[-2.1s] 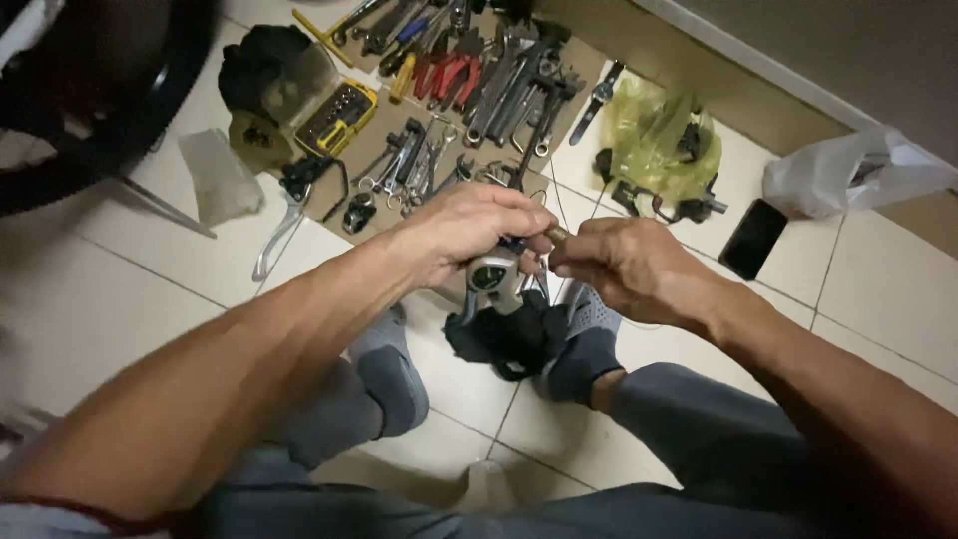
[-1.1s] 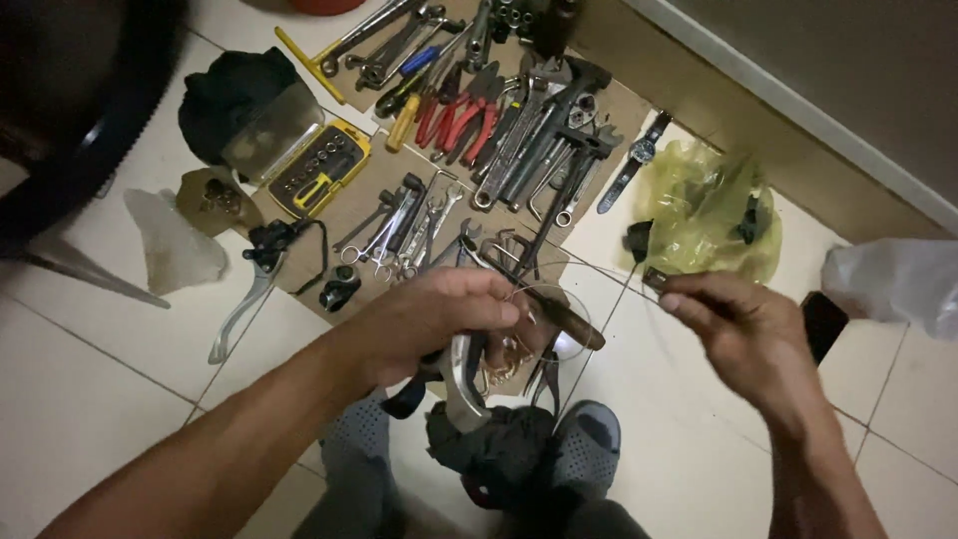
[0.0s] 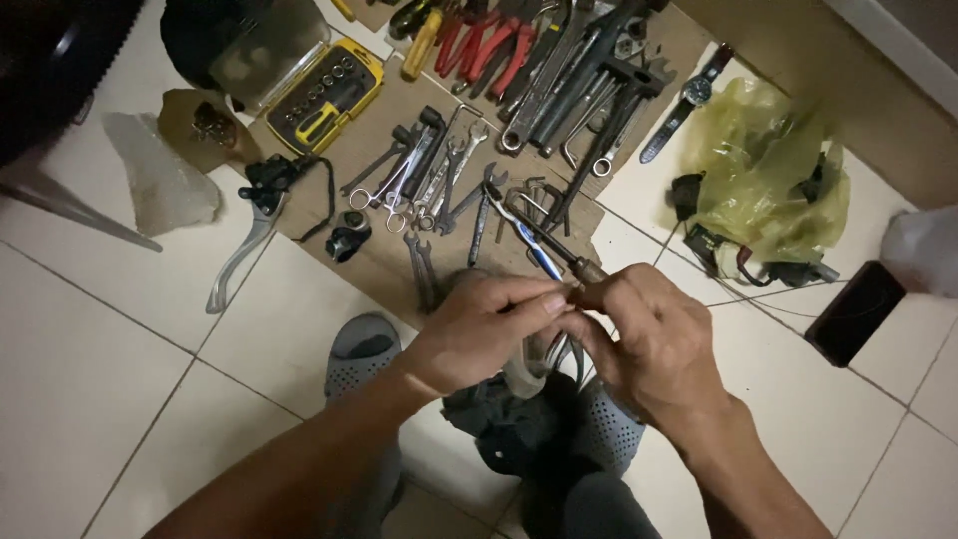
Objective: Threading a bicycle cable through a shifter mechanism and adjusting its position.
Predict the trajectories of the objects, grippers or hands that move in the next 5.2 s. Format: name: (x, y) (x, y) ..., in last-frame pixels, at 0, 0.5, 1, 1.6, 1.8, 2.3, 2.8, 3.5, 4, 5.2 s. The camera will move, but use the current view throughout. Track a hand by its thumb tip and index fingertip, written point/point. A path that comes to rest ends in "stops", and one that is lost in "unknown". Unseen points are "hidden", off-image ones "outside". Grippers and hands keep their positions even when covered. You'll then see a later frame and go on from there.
silver and black bicycle shifter: (519, 364) (456, 372) (489, 365) (506, 390) (515, 394) (492, 393) (473, 395) (471, 344) (479, 396) (487, 387)
thin dark used bicycle cable: (575, 304) (541, 279) (540, 324) (551, 315) (543, 315) (546, 330) (537, 326) (511, 301) (532, 329) (526, 323)
left hand: (562, 300)/(538, 340) (486, 276)/(507, 282) (534, 302)/(550, 310) (549, 303)/(546, 329) (582, 344)/(562, 324) (527, 323)/(547, 313) (537, 322)/(550, 330) (482, 254)/(503, 266) (526, 323)/(525, 345) (518, 313)/(519, 324)
right hand: (558, 313)/(589, 308) (710, 264)/(716, 252) (560, 346)/(535, 339) (542, 309)/(545, 295) (544, 305)/(546, 293) (537, 330)/(531, 314) (546, 305)/(545, 301) (551, 335)/(538, 342) (532, 344)/(535, 320) (514, 348)/(524, 334)

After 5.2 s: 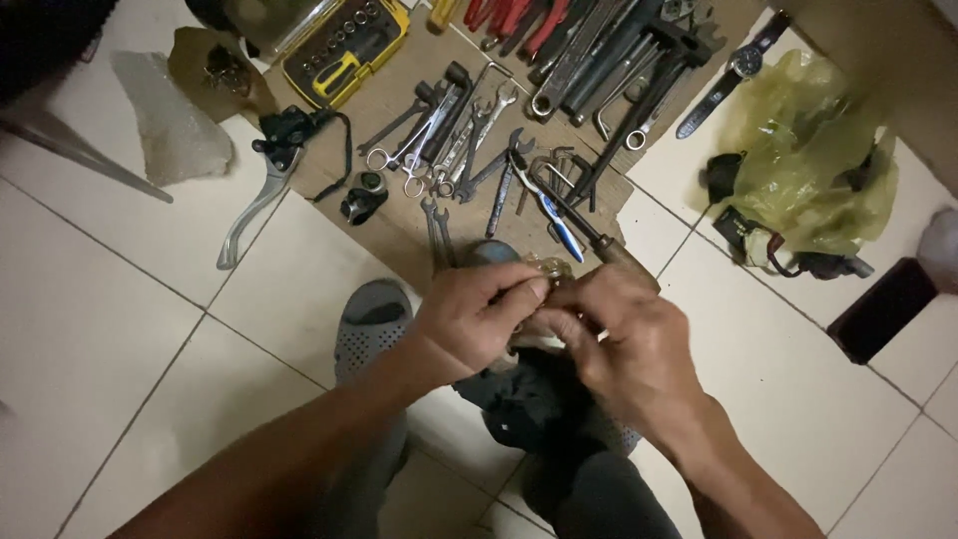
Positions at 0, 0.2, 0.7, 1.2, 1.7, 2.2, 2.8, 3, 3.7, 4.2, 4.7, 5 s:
silver and black bicycle shifter: (503, 359) (508, 361) (501, 342) (510, 357) (508, 371) (515, 358) (509, 343) (510, 337) (497, 318) (513, 355) (478, 326) (506, 348)
thin dark used bicycle cable: (549, 296) (554, 300) (548, 294) (562, 312) (557, 331) (565, 312) (556, 286) (554, 286) (514, 255) (554, 288) (510, 269) (538, 281)
left hand: (541, 286)/(540, 297) (545, 279)/(537, 322) (532, 265)/(544, 302) (545, 277)/(562, 302) (551, 291)/(564, 313) (550, 285)/(568, 291) (526, 259)/(542, 256) (534, 262)/(543, 253) (493, 235)/(513, 246) (542, 296)/(541, 291) (482, 255)/(487, 253) (510, 263)/(514, 271)
right hand: (537, 322)/(548, 308) (552, 310)/(562, 262) (604, 278)/(592, 259) (621, 246)/(617, 240) (614, 243)/(605, 240) (605, 239)/(599, 235) (541, 311)/(565, 245) (539, 316)/(565, 240) (600, 310)/(577, 298) (590, 345)/(542, 337) (653, 290)/(619, 268) (588, 288)/(577, 269)

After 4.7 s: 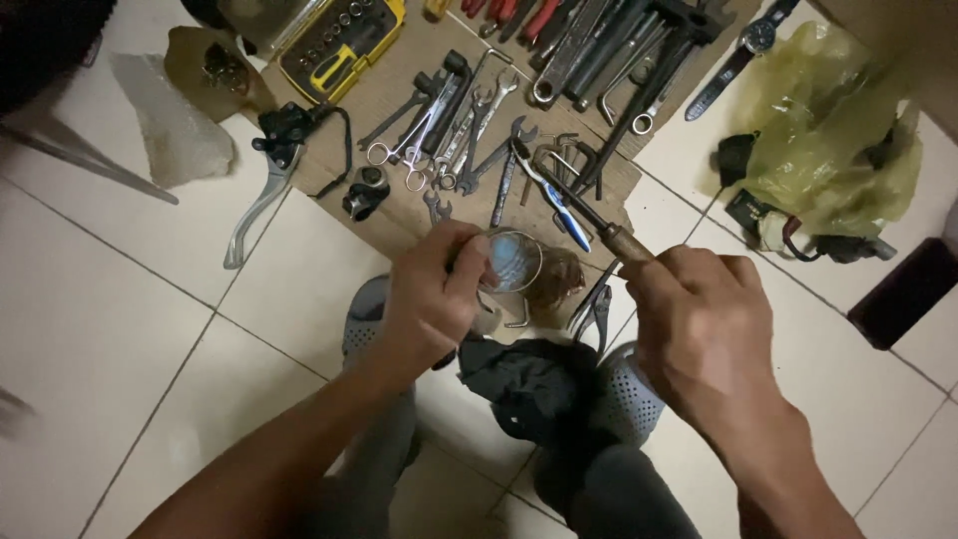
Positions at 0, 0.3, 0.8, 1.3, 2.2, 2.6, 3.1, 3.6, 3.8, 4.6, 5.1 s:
silver and black bicycle shifter: (481, 319) (509, 341) (501, 373) (499, 351) (508, 342) (506, 337) (502, 342) (518, 342) (513, 343) (503, 352) (511, 342)
thin dark used bicycle cable: (512, 260) (541, 272) (572, 298) (546, 295) (568, 280) (569, 276) (568, 280) (578, 286) (574, 281) (574, 273) (577, 259)
left hand: (483, 247)/(489, 244) (511, 254)/(517, 262) (551, 285)/(559, 269) (532, 261)/(547, 253) (535, 263)/(550, 238) (543, 264)/(549, 238) (541, 261)/(549, 241) (552, 270)/(561, 245) (547, 269)/(554, 245) (540, 275)/(565, 265) (532, 266)/(547, 254)
right hand: (661, 278)/(625, 256) (593, 278)/(582, 259) (593, 277)/(575, 273) (612, 301)/(601, 294) (583, 271)/(580, 251) (626, 275)/(610, 243) (650, 246)/(633, 222) (638, 274)/(612, 239) (573, 310)/(619, 239) (599, 279)/(571, 273) (582, 299)/(588, 270)

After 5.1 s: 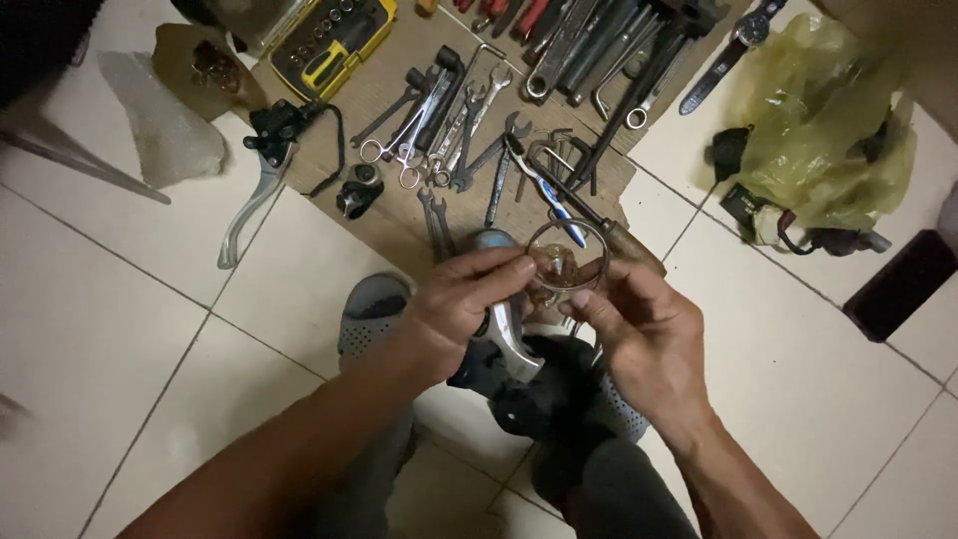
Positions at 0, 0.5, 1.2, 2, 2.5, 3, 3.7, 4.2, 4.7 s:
silver and black bicycle shifter: (504, 338) (510, 347) (507, 358) (505, 347) (439, 304) (328, 269) (335, 271) hidden hidden
thin dark used bicycle cable: (569, 255) (559, 262) (562, 289) (545, 283) (471, 239) (351, 210) (314, 214) (322, 213) (332, 213)
left hand: (524, 262)/(539, 250) (548, 261)/(542, 257) (531, 283)/(538, 289) (523, 281)/(561, 283) (446, 236)/(470, 258) (332, 209)/(349, 221) (298, 222)/(290, 217) (378, 214)/(348, 204) (409, 226)/(383, 199)
right hand: (574, 294)/(581, 266) (550, 289)/(569, 297) (546, 318)/(581, 240) (542, 307)/(570, 240) (540, 321)/(540, 286) (566, 323)/(561, 314) (523, 411)/(521, 354) (681, 258)/(684, 248) (680, 267)/(670, 254)

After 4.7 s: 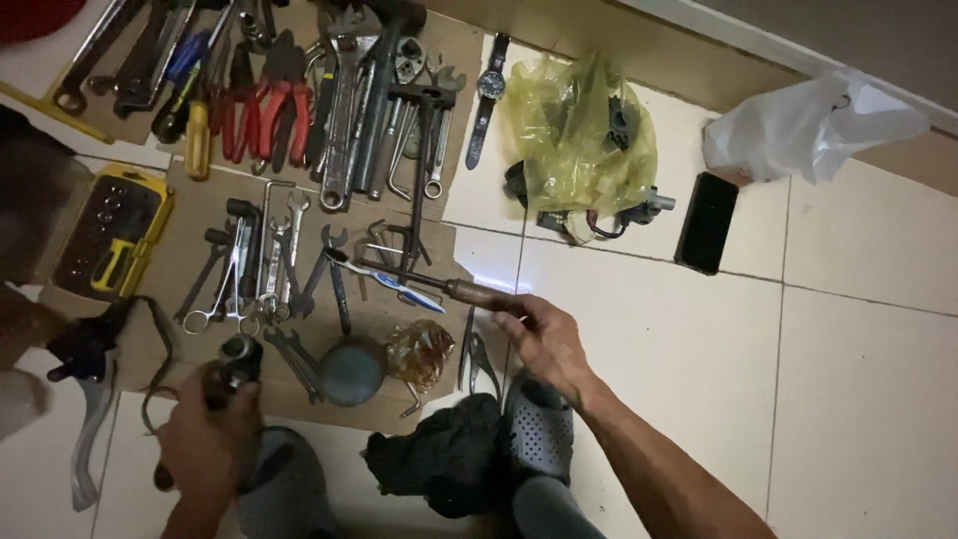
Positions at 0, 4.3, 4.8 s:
right hand: (498, 315)/(494, 302) (588, 146)/(588, 137) (581, 165)/(599, 159)

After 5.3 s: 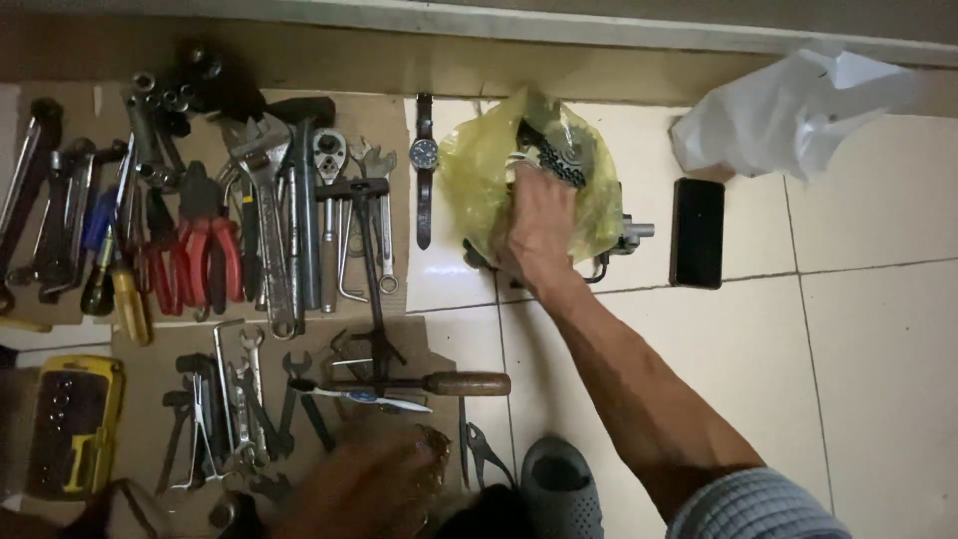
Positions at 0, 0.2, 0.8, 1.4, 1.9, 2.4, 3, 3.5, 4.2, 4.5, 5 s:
shiny silver coiled cable: (519, 159) (519, 159) (519, 159) (543, 203) (630, 184) (678, 277) hidden hidden hidden hidden hidden
left hand: (443, 484)/(443, 435) (508, 355)/(538, 302) (504, 268)/(513, 212) (511, 282)/(515, 224) (540, 232)/(528, 213) (517, 239)/(521, 219) (500, 513)/(510, 443) outside outside/(387, 538) outside/(383, 538) outside/(372, 534)
right hand: (521, 209)/(515, 169) (515, 219)/(538, 170) (524, 260)/(528, 212) (538, 236)/(524, 214) (593, 206)/(577, 198) (644, 216)/(591, 208) (616, 462)/(605, 424) outside/(520, 538) outside/(439, 506) outside/(447, 500) outside/(413, 510)

